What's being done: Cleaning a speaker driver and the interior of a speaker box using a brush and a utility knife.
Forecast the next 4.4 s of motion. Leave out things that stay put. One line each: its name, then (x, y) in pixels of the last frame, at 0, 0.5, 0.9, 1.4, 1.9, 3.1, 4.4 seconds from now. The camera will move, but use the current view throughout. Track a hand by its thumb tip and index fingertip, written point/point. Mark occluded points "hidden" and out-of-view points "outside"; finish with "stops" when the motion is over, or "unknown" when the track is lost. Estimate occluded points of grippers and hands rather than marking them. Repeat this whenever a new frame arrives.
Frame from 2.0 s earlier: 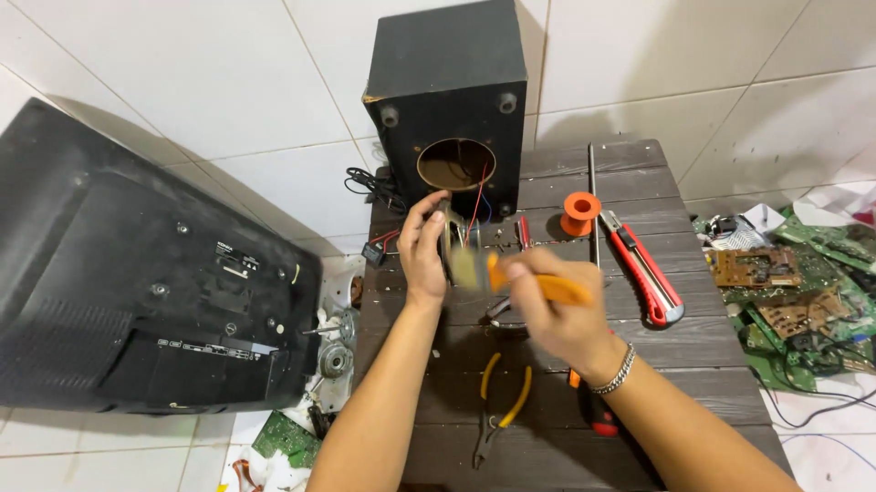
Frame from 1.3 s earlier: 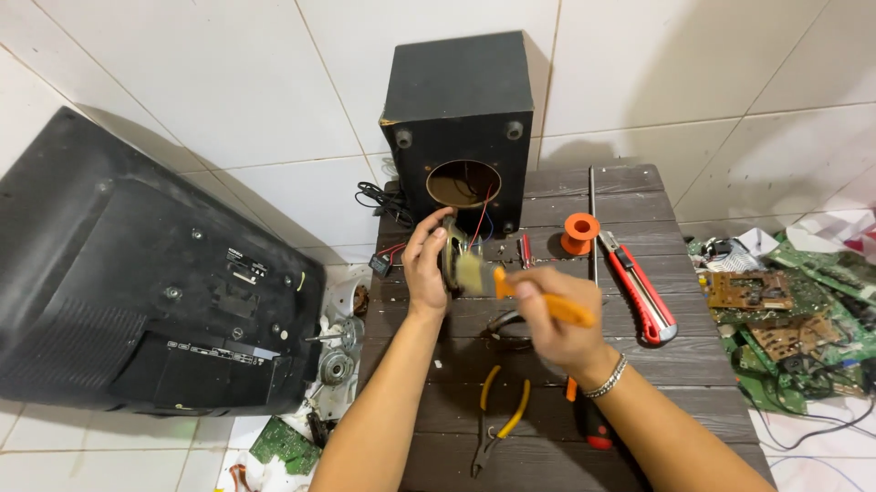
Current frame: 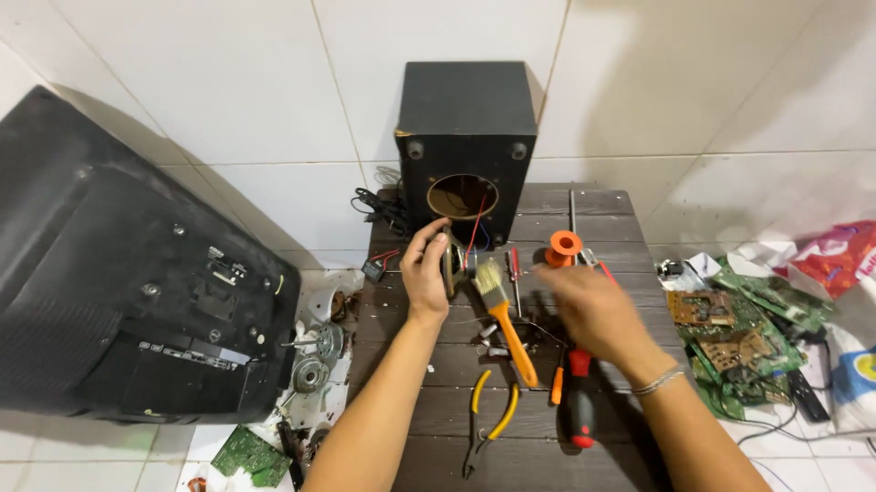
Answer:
round metal speaker driver: (454, 265) (458, 262) (448, 264) (437, 262) stops
red utility knife: (600, 271) (615, 293) (618, 290) (617, 303) (609, 315) (497, 274) (502, 283)
left hand: (448, 239)/(449, 223) (448, 239)/(450, 223) (425, 239)/(437, 228) (406, 234)/(424, 228) (404, 233)/(423, 230) (430, 222)/(438, 223) (440, 227)/(438, 214)
right hand: (570, 299)/(540, 274) (603, 291)/(618, 271) (607, 285)/(622, 261) (618, 264)/(605, 262) (600, 273)/(589, 267) (459, 273)/(451, 261) (456, 276)/(455, 270)

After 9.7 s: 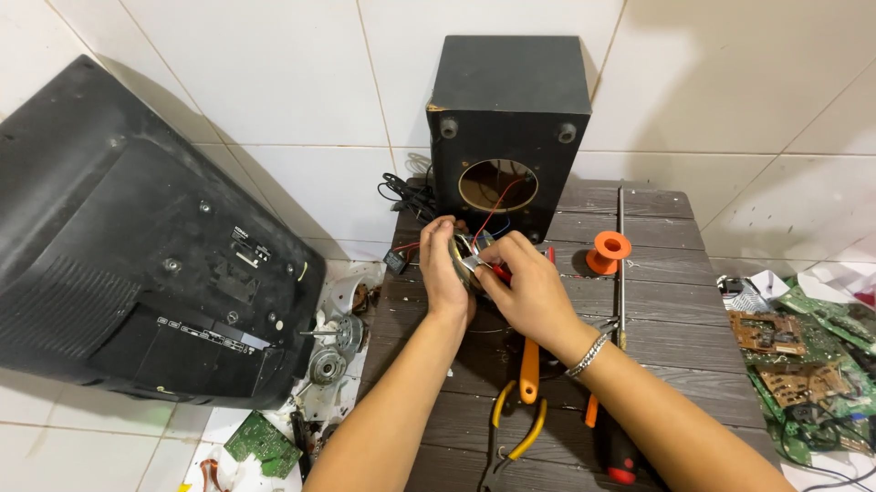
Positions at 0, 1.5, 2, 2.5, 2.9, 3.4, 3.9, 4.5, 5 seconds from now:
left hand: (449, 220)/(454, 216) (450, 220)/(455, 216) (445, 219)/(451, 216) (443, 219)/(450, 217) (441, 217)/(450, 214) (436, 220)/(445, 216) (432, 219)/(443, 218) stops

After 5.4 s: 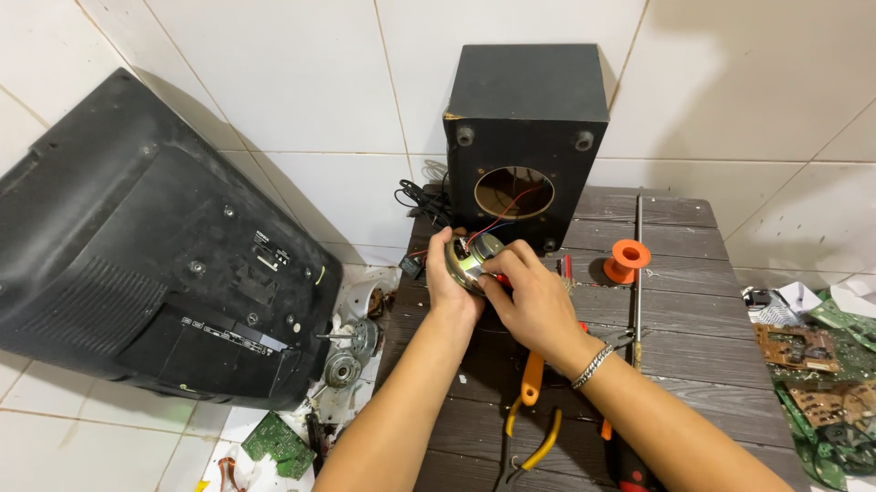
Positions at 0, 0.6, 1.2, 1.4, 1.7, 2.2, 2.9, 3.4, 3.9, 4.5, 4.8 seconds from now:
red utility knife: (504, 280) (507, 283) (507, 278) (510, 272) (513, 271) (516, 275) (520, 277) (523, 281) (520, 274) stops
left hand: (445, 228)/(460, 234) (444, 227)/(461, 232) (446, 224)/(469, 232) (425, 216)/(476, 220) (454, 213)/(488, 220) (449, 221)/(487, 229) (454, 221)/(492, 230) stops
right hand: (484, 280)/(488, 271) (487, 281)/(486, 275) (489, 278)/(489, 269) (491, 271)/(493, 262) (493, 268)/(494, 258) (494, 274)/(494, 266) (498, 274)/(497, 266) stops

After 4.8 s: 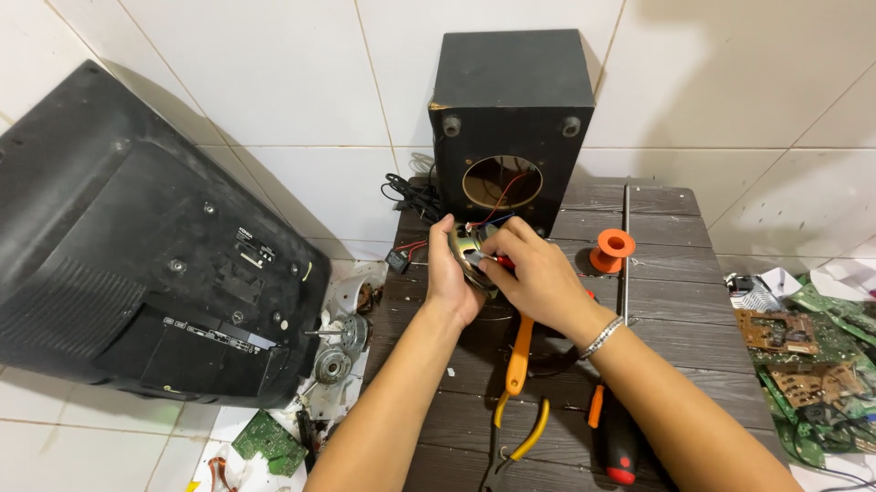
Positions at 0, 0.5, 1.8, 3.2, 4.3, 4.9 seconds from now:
left hand: (445, 214)/(482, 223) (441, 216)/(477, 225) (442, 213)/(477, 225) (435, 198)/(493, 212) (458, 201)/(492, 213) (449, 217)/(481, 222)

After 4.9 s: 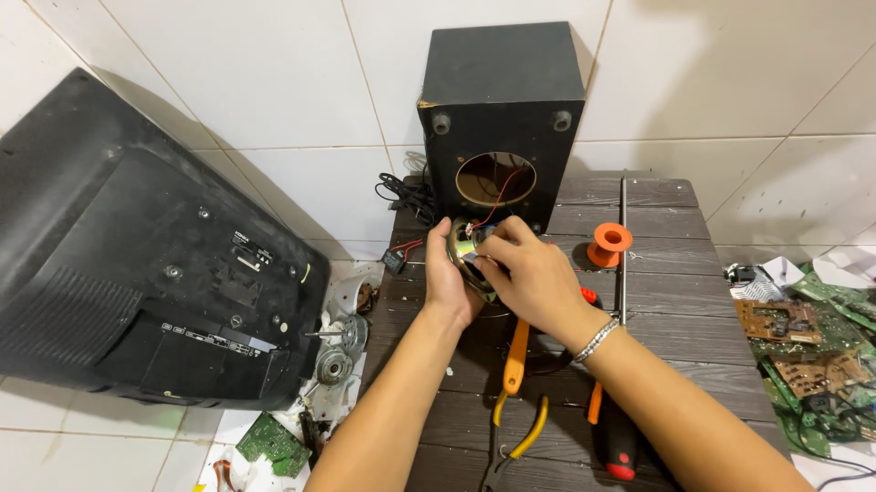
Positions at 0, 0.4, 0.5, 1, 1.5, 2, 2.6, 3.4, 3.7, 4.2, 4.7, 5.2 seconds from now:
round metal speaker driver: (468, 254) (468, 257) (469, 256) (470, 257) (468, 256) (470, 256) (474, 257) (491, 260) (484, 258) stops
orange-handled paintbrush: (521, 331) (521, 331) (521, 331) (521, 331) (521, 331) (521, 331) (521, 331) (521, 331) (514, 329) (554, 263) (524, 301) (547, 312)
red utility knife: (506, 265) (506, 266) (507, 265) (508, 265) (506, 265) (511, 268) (516, 260) (593, 302) (595, 315) (599, 352) (599, 352) hidden
left hand: (442, 215)/(475, 220) (447, 216)/(475, 221) (447, 217)/(475, 222) (447, 214)/(477, 223) (448, 218)/(476, 222) (446, 218)/(475, 222) (449, 215)/(474, 221) (461, 218)/(482, 220) (455, 217)/(481, 218) stops
right hand: (485, 261)/(486, 261) (487, 264)/(486, 262) (487, 264)/(486, 262) (488, 262)/(485, 262) (488, 261)/(485, 260) (488, 265)/(485, 263) (490, 262)/(490, 253) (593, 261)/(610, 232) (540, 324)/(517, 302) (532, 274)/(527, 260) (507, 292)/(506, 299) (534, 299)/(539, 297)

